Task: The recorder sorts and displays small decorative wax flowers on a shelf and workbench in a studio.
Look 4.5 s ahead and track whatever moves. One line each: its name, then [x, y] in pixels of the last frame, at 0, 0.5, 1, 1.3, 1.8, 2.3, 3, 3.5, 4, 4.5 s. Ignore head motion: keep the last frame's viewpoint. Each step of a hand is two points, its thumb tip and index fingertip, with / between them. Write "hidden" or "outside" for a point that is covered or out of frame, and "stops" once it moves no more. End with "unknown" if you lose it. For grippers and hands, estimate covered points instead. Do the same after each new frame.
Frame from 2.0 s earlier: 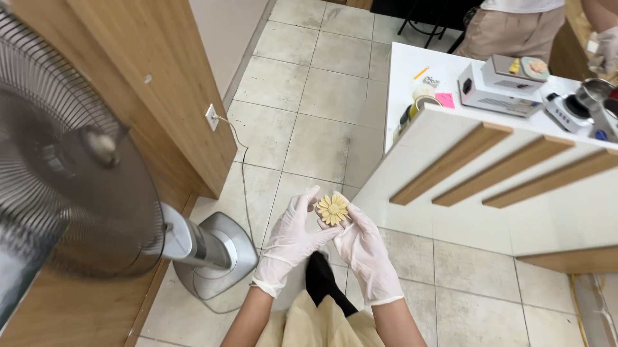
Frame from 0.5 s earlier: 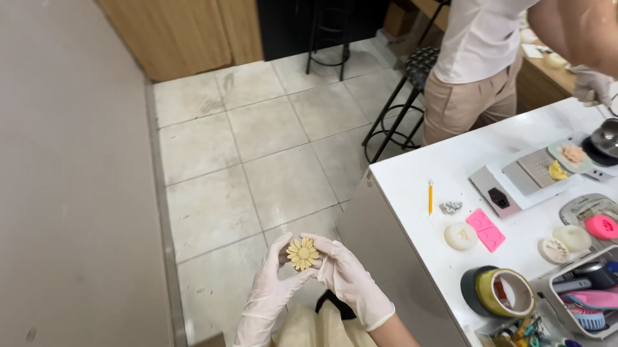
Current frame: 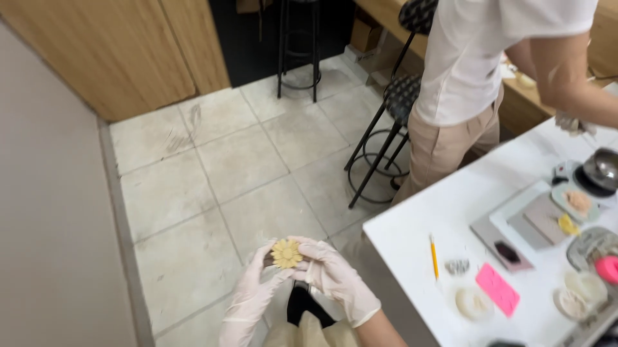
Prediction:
pale yellow wax daisy: [286, 254] [318, 145] [341, 84] [328, 48] [325, 22] outside outside outside outside [436, 4]
left hand: [290, 273]/[274, 242] [318, 157]/[309, 145] [340, 95]/[335, 83] [328, 58]/[322, 51] [324, 31]/[318, 24] outside outside outside outside outside
right hand: [302, 246]/[286, 240] [335, 138]/[322, 139] [352, 85]/[342, 87] [337, 50]/[328, 51] [334, 26]/[329, 27] outside outside outside [445, 1]/[451, 4] [437, 7]/[442, 8]

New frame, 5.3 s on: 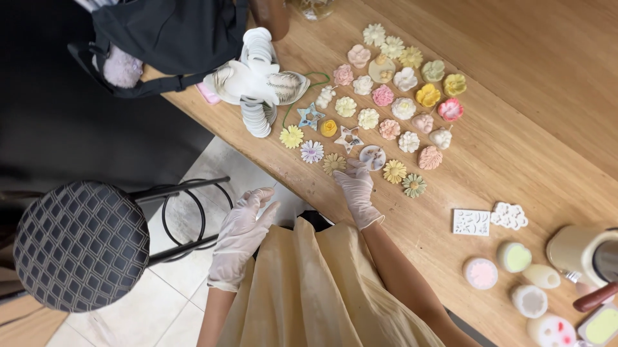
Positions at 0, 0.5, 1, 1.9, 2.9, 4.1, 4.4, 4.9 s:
left hand: [276, 208]/[270, 193] [254, 242]/[248, 229] [224, 320]/[226, 323] outside outside outside outside outside
right hand: [335, 172]/[347, 160] [340, 185]/[336, 184] [163, 249]/[138, 254] outside outside outside outside outside

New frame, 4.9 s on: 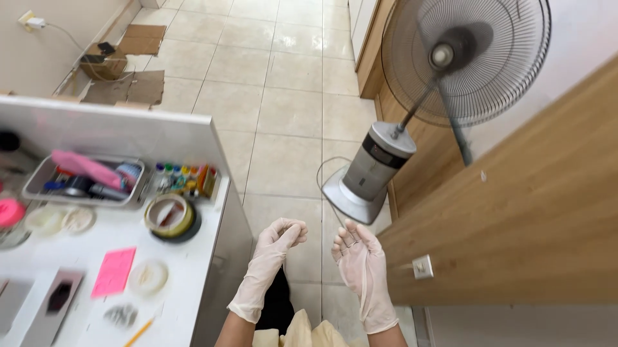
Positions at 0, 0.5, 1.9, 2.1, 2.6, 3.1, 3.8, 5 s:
left hand: [298, 226]/[303, 226] [287, 96]/[292, 99] outside outside outside outside outside outside
right hand: [362, 228]/[349, 223] [326, 108]/[316, 105] outside outside outside outside outside outside

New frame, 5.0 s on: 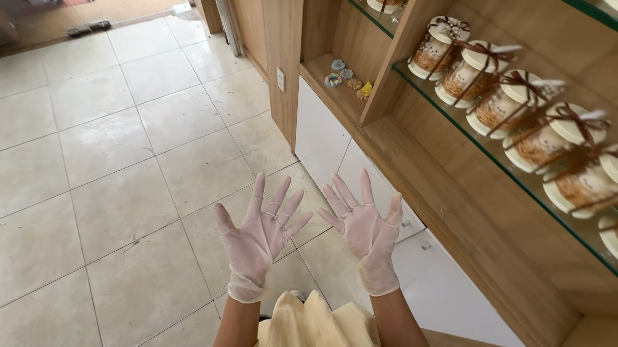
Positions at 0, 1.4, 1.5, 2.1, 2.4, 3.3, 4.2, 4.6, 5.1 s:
yellow wax bear with peach wax flower: [365, 92] [365, 92] [365, 92] [370, 109] [373, 100] [379, 89] [330, 227] outside outside
left hand: [213, 203]/[264, 174] [263, 25]/[289, 30] [264, 22]/[290, 29] [277, 18]/[300, 27] [297, 17]/[318, 30] [360, 86]/[379, 82] [296, 225]/[343, 204] outside outside
right hand: [400, 195]/[361, 169] [359, 83]/[367, 82] [362, 87]/[374, 81] [367, 109]/[378, 105] [371, 100]/[379, 99] [394, 97]/[397, 102] [326, 267]/[359, 241] outside outside

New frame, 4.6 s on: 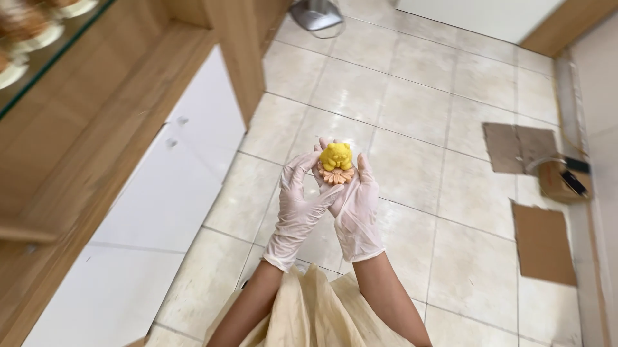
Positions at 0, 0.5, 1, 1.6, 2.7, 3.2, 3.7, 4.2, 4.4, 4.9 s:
yellow wax bear with peach wax flower: [336, 162] [449, 132] [466, 98] [478, 39] outside outside outside outside outside outside
left hand: [340, 189]/[316, 154] [438, 165]/[422, 119] [457, 133]/[448, 100] [470, 74]/[456, 57] outside outside outside outside outside outside
right hand: [364, 156]/[336, 140] [462, 142]/[432, 126] [482, 114]/[453, 98] [485, 59]/[462, 49] outside outside outside outside outside outside

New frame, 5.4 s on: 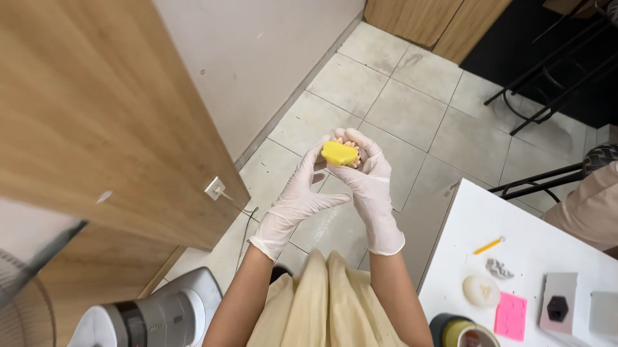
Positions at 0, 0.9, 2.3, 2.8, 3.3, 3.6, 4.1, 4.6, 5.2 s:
yellow wax bear with peach wax flower: [341, 153] [361, 12] outside outside outside outside outside outside outside
left hand: [347, 199]/[327, 140] [357, 26]/[353, 17] outside outside outside outside outside outside outside
right hand: [333, 165]/[350, 134] [374, 5]/[358, 11] outside outside outside outside outside outside outside

